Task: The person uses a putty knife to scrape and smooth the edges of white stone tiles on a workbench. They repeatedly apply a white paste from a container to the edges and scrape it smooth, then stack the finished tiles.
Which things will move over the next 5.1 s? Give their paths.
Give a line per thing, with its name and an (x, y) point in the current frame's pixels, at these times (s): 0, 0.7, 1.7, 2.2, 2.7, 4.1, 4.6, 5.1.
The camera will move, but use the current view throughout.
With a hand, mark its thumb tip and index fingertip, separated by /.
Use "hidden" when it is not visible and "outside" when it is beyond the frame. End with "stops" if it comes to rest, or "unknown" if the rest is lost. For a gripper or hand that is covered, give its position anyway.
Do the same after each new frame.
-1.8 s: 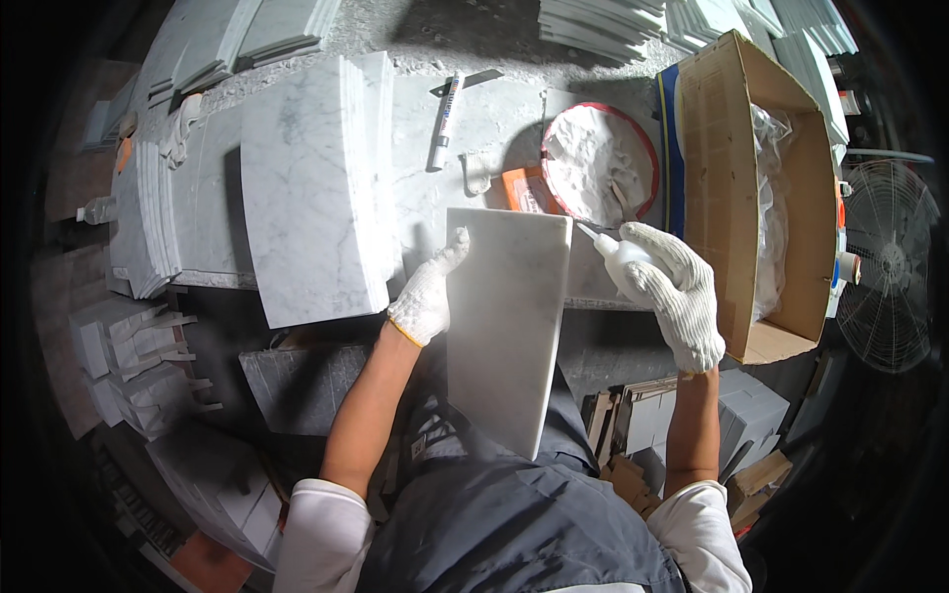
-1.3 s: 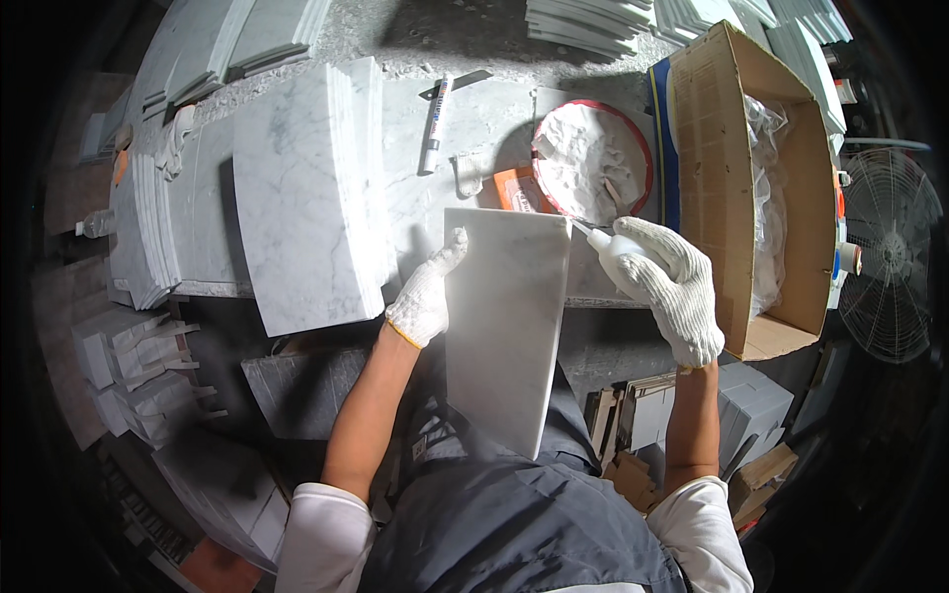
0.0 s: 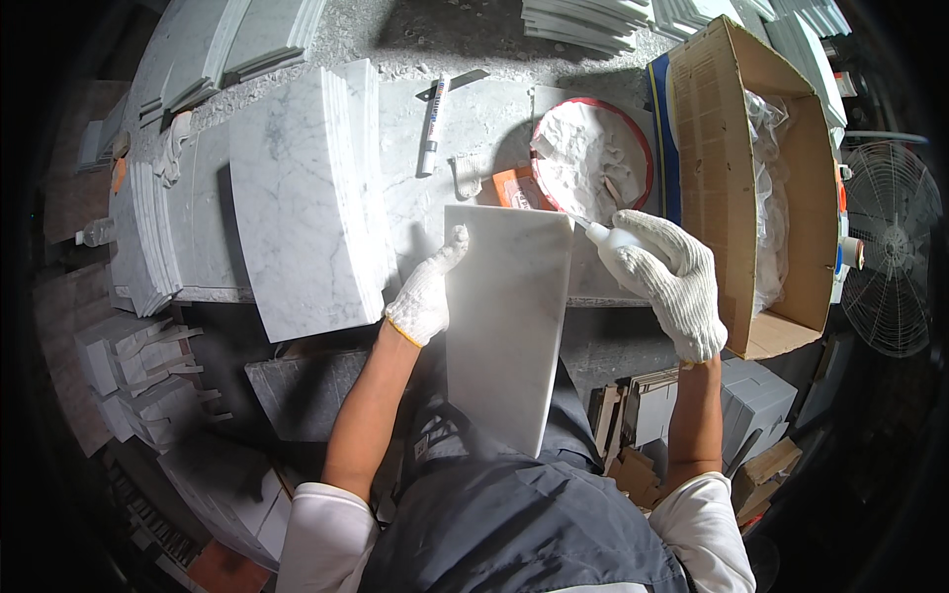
white marble tile: (506, 320) (505, 323) (446, 325) (448, 327) (443, 324) (448, 247) (497, 204) (522, 237)
small white glue bottle: (617, 245) (681, 259) (503, 96) stops
flat metal scraper blade: (612, 194) (612, 194) (612, 194) (612, 194) (612, 194) (604, 199) (614, 198) (632, 209)
left hand: (458, 235)/(477, 232) (476, 271)/(481, 256) (406, 305)/(400, 280) (406, 311)/(397, 284) (404, 331)/(394, 293) (472, 185)/(465, 176) (529, 174)/(499, 147) (520, 279)/(568, 250)
right hand: (620, 255)/(624, 218) (686, 262)/(661, 237) (503, 96)/(500, 87) (519, 93)/(507, 73) (676, 147)/(695, 123) (614, 214)/(610, 204) (624, 228)/(621, 218) (641, 236)/(633, 215)

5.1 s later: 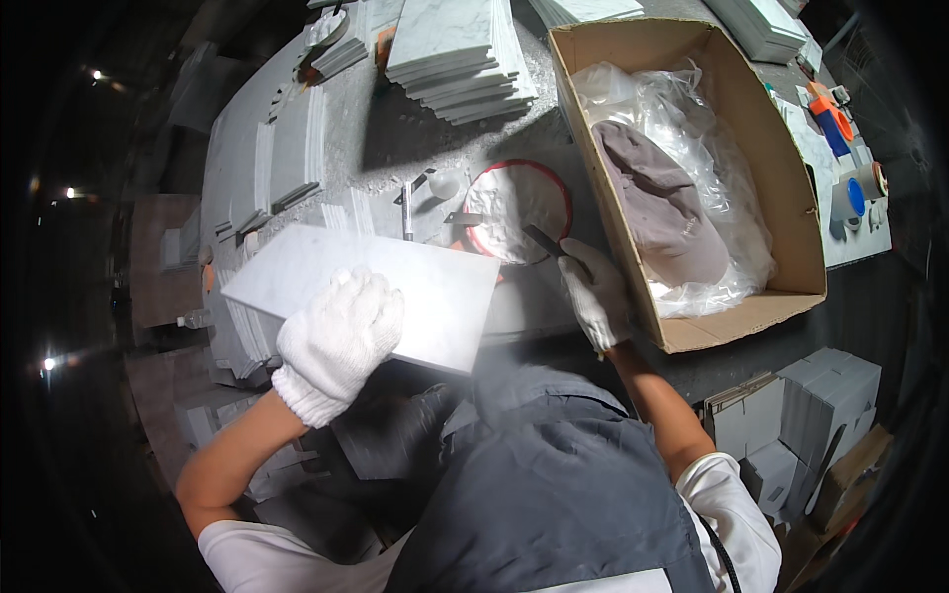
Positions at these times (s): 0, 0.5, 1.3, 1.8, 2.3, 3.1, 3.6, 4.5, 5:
white marble tile: (366, 294) (373, 250) (318, 275) (333, 330) (348, 322) stops
flat metal scraper blade: (546, 242) (526, 240) (544, 244) (488, 288) (455, 296) (401, 280) (388, 288) (389, 301) (475, 318)
left hand: (381, 315)/(392, 295) (400, 279)/(403, 268) (361, 279)/(364, 260) (327, 308)/(333, 296) (346, 290)/(343, 275) (401, 342)/(363, 292) unknown
right hand: (565, 261)/(561, 244) (539, 247)/(533, 238) (560, 271)/(554, 259) (502, 310)/(499, 296) (474, 318)/(484, 302) (428, 276)/(423, 265) (417, 277)/(407, 269) (417, 312)/(412, 292) (479, 345)/(489, 318)

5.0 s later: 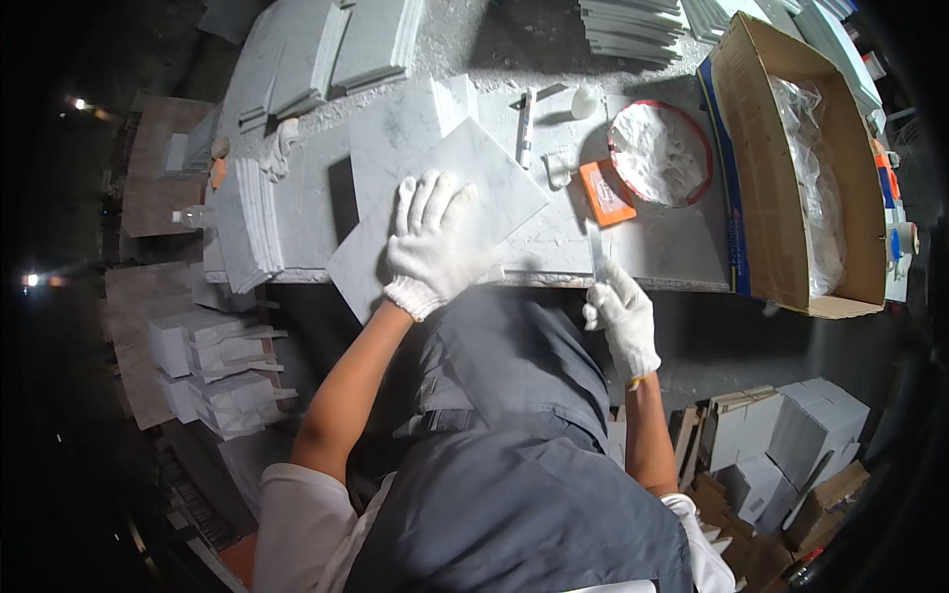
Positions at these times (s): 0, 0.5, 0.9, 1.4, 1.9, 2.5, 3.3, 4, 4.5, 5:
white marble tile: (440, 230) (434, 233) (431, 240) (442, 244) (442, 244) (444, 244) (442, 250) (446, 251) (447, 246) (453, 241)
flat metal scraper blade: (598, 252) (594, 281) (614, 289) (575, 227) (547, 217) (547, 215) (560, 285) (517, 174) (567, 190) (534, 162)
left hand: (494, 251)/(467, 183) (510, 243)/(508, 179) (502, 221)/(518, 194) (527, 179)/(522, 164) (520, 179)/(522, 165) (512, 180)/(516, 169) (512, 177)/(513, 163) (393, 294)/(375, 245) (478, 155)/(479, 124) (507, 152)/(502, 138)
right hand: (596, 283)/(599, 258) (584, 301)/(580, 294) (598, 315)/(611, 299) (587, 254)/(585, 218) (566, 258)/(563, 221) (567, 261)/(560, 220) (543, 293)/(540, 285) (508, 206)/(506, 205) (548, 214)/(553, 210) (522, 195)/(546, 159)

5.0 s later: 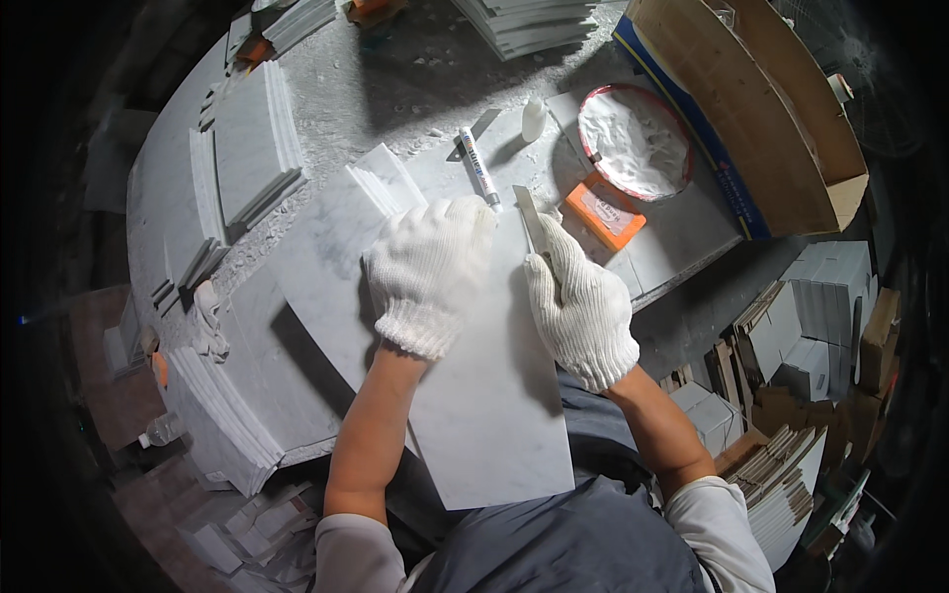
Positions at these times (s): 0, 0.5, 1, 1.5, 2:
right hand: (534, 266)/(541, 209) (532, 267)/(540, 207) (529, 269)/(535, 217) (518, 246)/(525, 219) (529, 272)/(540, 213)

